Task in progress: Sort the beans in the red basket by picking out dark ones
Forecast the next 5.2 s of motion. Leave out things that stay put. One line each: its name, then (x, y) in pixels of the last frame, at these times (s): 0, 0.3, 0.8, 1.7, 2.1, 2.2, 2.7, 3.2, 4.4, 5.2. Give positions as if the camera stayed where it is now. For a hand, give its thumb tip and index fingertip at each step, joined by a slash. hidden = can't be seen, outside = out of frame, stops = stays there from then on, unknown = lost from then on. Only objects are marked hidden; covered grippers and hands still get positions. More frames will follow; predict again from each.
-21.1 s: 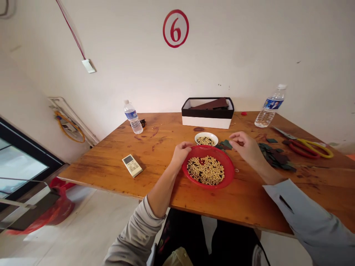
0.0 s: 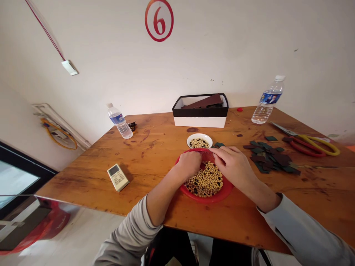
left hand: (200, 163)/(200, 165) (201, 154)/(203, 156) (205, 148)/(205, 151) (198, 143)/(199, 146) (198, 163)/(202, 166) (199, 164)/(202, 168) (204, 148)/(203, 149) (207, 151)/(208, 153) unknown

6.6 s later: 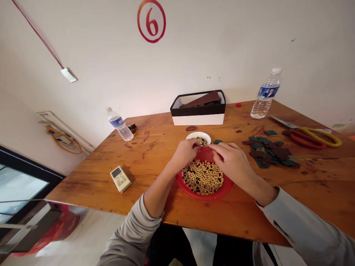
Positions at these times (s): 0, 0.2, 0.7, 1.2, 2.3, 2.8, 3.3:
left hand: (197, 147)/(201, 150) (197, 156)/(201, 160) (200, 157)/(202, 162) (205, 144)/(202, 146) (199, 160)/(203, 165) (200, 159)/(203, 162) (205, 145)/(204, 145)

